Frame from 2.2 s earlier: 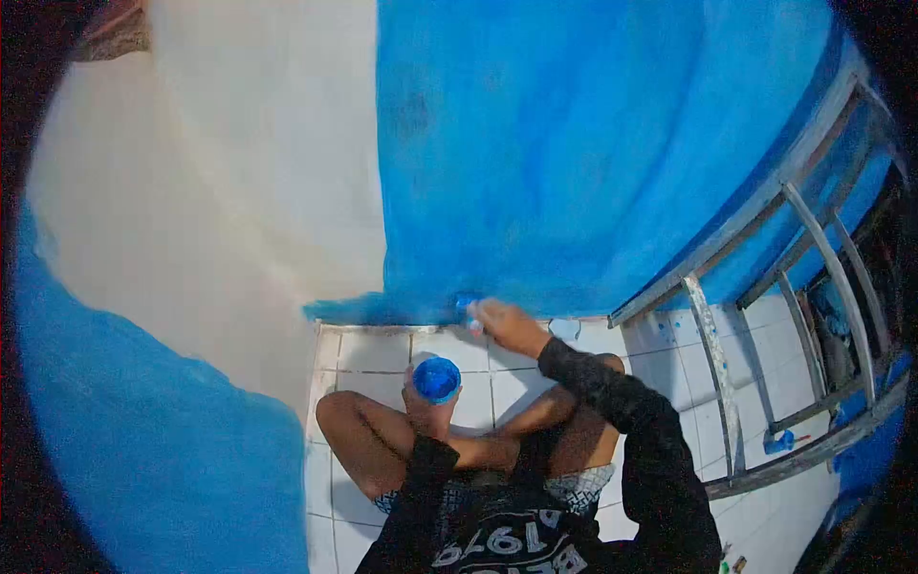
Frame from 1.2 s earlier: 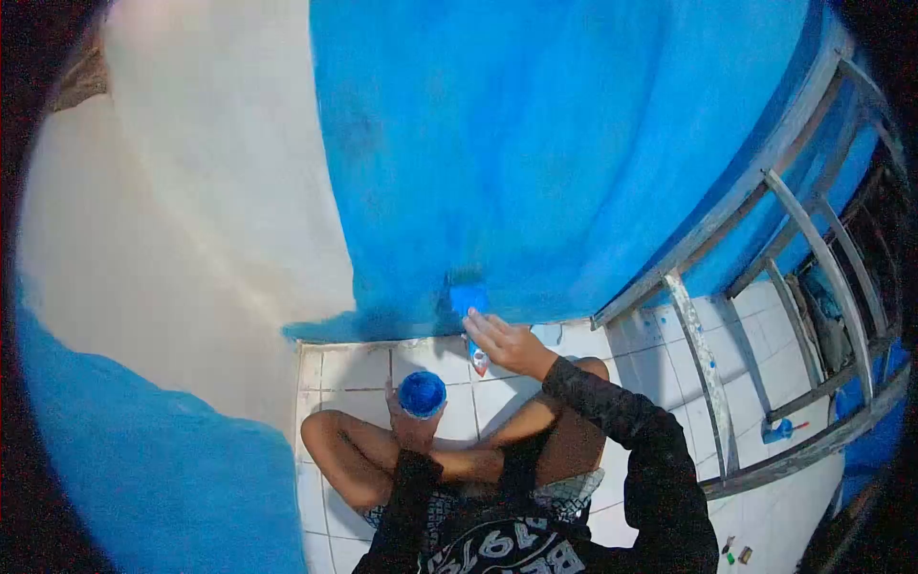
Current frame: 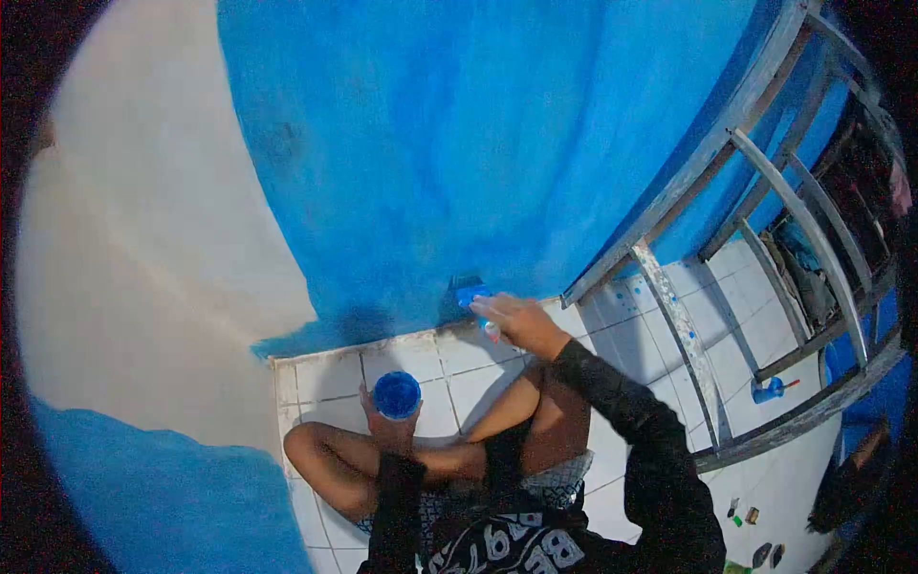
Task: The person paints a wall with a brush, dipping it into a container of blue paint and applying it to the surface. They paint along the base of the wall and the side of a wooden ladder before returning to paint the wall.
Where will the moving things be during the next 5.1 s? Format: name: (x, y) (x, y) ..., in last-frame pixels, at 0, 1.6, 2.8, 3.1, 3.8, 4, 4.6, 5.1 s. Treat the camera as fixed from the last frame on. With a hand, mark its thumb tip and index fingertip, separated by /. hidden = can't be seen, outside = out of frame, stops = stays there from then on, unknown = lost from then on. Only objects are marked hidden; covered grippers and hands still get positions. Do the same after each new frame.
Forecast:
wide blue paintbrush with red-tipped handle: (478, 304) hidden (519, 331) (511, 321) (520, 332) (513, 331) (514, 348) (541, 323)
small plastic container of blue paint: (396, 396) (399, 395) (416, 394) (415, 391) (426, 371) (435, 365) (453, 371) (473, 366)
left hand: (421, 405)/(369, 381) (421, 402)/(367, 379) (440, 404)/(388, 374) (439, 403)/(385, 372) (450, 382)/(403, 355) (461, 379)/(413, 353) (477, 388)/(419, 355) (493, 376)/(442, 351)
right hand: (490, 325)/(475, 305) (647, 27)/(646, 7) (530, 331)/(523, 331) (519, 314)/(519, 329) (540, 328)/(531, 338) (540, 328)/(529, 344) (541, 337)/(533, 357) (581, 318)/(558, 322)

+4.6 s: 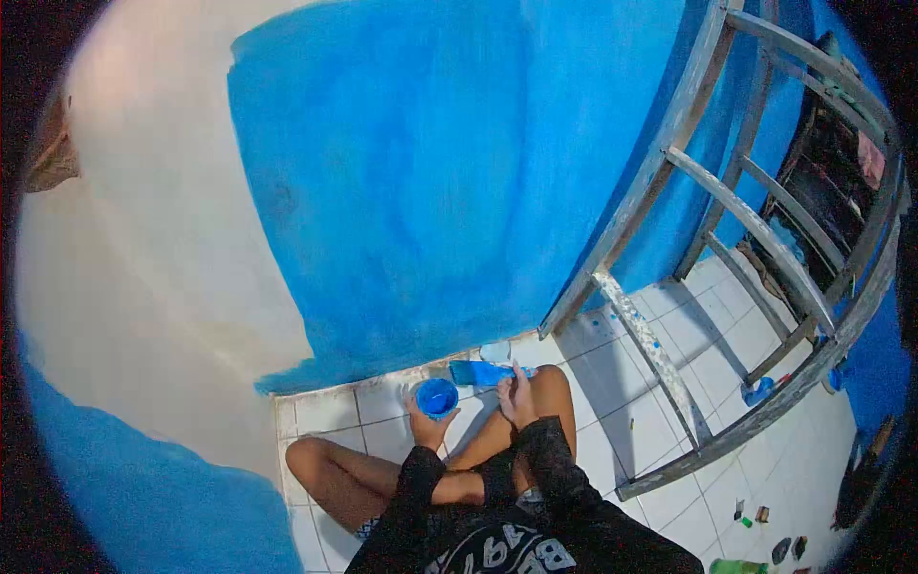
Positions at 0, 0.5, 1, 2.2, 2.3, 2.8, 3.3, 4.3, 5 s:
wide blue paintbrush with red-tipped handle: (491, 375) (503, 344) (517, 352) (477, 373) (480, 371) (503, 369) (507, 378) stops
small plastic container of blue paint: (436, 397) (452, 390) (481, 375) (469, 388) (469, 387) (479, 390) stops
left hand: (459, 412)/(405, 384) (471, 399)/(423, 378) (500, 391)/(448, 352) (485, 403)/(448, 365) (486, 403)/(448, 365) (488, 408)/(451, 369) (492, 405)/(448, 367) (489, 405)/(450, 372) (492, 409)/(460, 379)
right hand: (515, 363)/(509, 382) (538, 337)/(519, 343) (520, 352)/(524, 347) (469, 381)/(483, 377) (474, 379)/(488, 375) (499, 365)/(506, 377) (518, 367)/(514, 380) (496, 392)/(493, 377) (504, 386)/(505, 376)

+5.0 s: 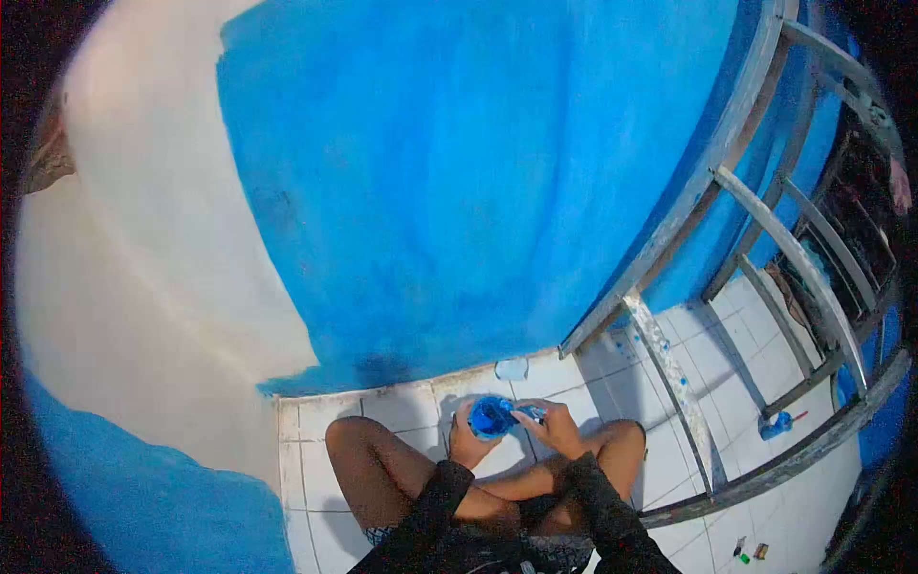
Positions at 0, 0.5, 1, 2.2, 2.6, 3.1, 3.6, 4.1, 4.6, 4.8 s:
wide blue paintbrush with red-tipped handle: (518, 413) (507, 419) (518, 410) (643, 190) (604, 275) (657, 130) (591, 302) (661, 117) (594, 281) (629, 176)
left hand: (503, 434)/(472, 401) (499, 443)/(456, 401) (501, 443)/(460, 397) (464, 448)/(457, 440) (460, 447)/(451, 432) (463, 457)/(461, 454) (471, 455)/(466, 455) (459, 450)/(454, 453) stops
right hand: (518, 417)/(521, 406) (506, 418)/(510, 409) (517, 412)/(521, 411) (676, 207)/(662, 196) (620, 280)/(617, 280) (673, 132)/(661, 134) (604, 302)/(601, 306) (677, 112)/(666, 117) (605, 277)/(600, 285) (644, 162)/(640, 166)

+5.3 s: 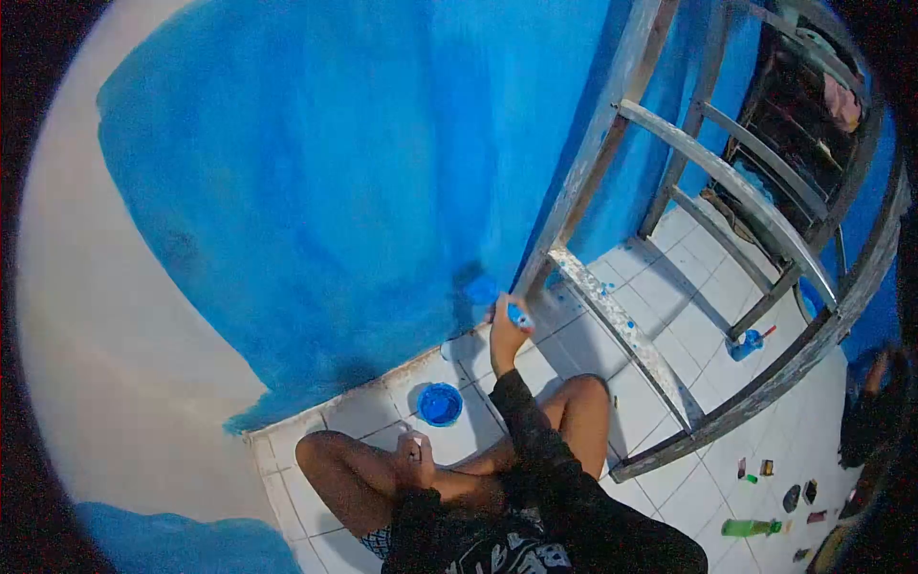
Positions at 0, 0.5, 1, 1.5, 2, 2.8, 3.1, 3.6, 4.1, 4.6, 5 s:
wide blue paintbrush with red-tipped handle: (493, 298) (486, 202) (492, 307) (522, 191) (519, 252) (532, 264) (557, 63) (519, 175) (533, 117) (551, 33) (504, 130)
right hand: (503, 295)/(500, 299) (493, 195)/(487, 193) (497, 304)/(495, 306) (540, 193)/(535, 193) (527, 242)/(523, 249) (543, 254)/(538, 263) (580, 47)/(568, 56) (541, 168)/(533, 174) outside (579, 19)/(564, 29) (526, 121)/(523, 133)

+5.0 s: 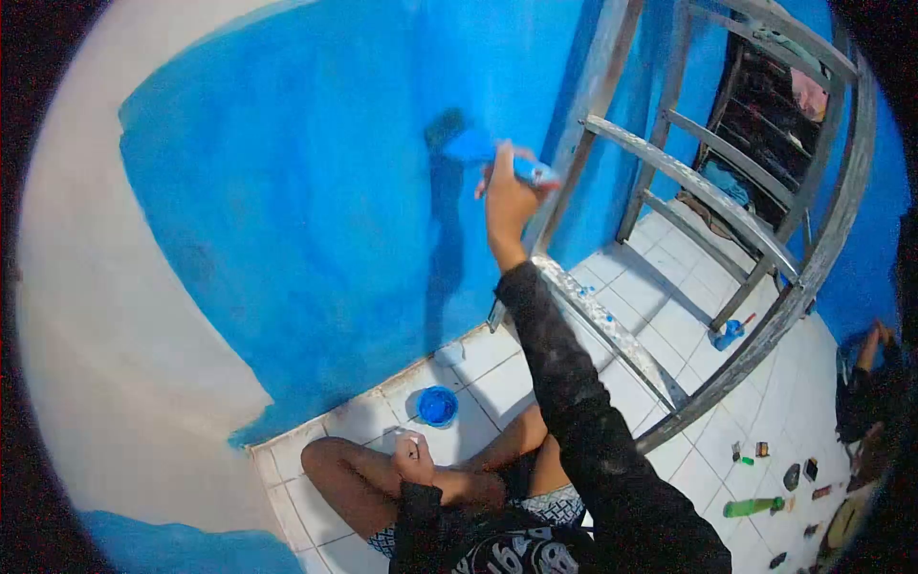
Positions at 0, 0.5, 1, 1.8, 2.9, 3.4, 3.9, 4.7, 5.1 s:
wide blue paintbrush with red-tipped handle: (485, 151) (501, 45) (526, 20) (496, 251) outside (520, 20) (518, 46) outside (476, 96)
right hand: (503, 142)/(501, 152) (522, 32)/(525, 48) (548, 7)/(535, 20) (505, 237)/(506, 247) outside (536, 2)/(523, 20) (532, 26)/(528, 44) outside (490, 71)/(486, 87)

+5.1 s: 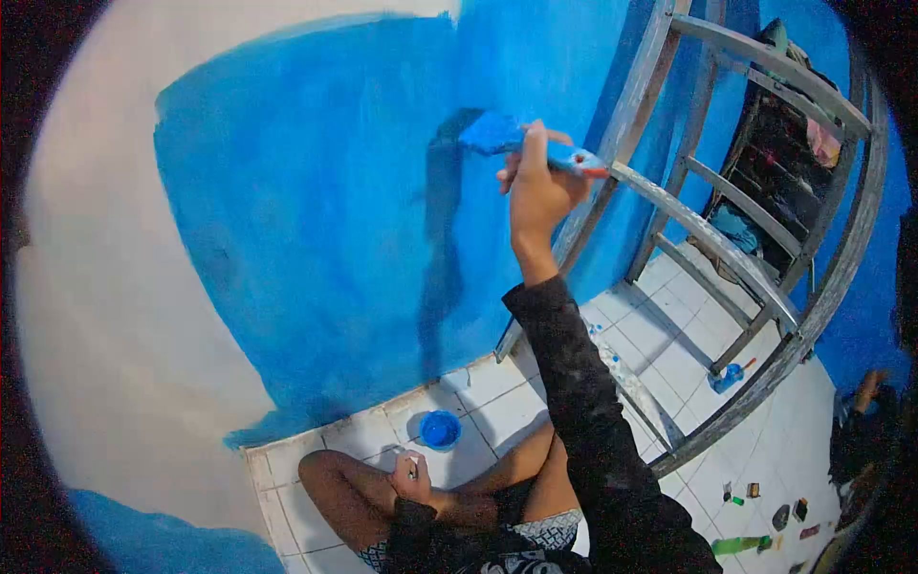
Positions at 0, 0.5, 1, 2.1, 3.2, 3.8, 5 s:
wide blue paintbrush with red-tipped handle: (519, 142) (490, 148) (559, 58) (551, 86) (540, 177) (506, 381) (444, 419)
left hand: (421, 456)/(418, 456) (417, 459)/(415, 461) (418, 456)/(414, 455) (417, 454)/(415, 455) (414, 457)/(413, 458) (411, 461)/(403, 454) (447, 448)/(413, 411)
right hand: (535, 119)/(529, 134) (511, 139)/(503, 153) (580, 54)/(565, 63) (578, 80)/(572, 90) (563, 181)/(549, 177) (531, 380)/(518, 383) (434, 422)/(448, 423)

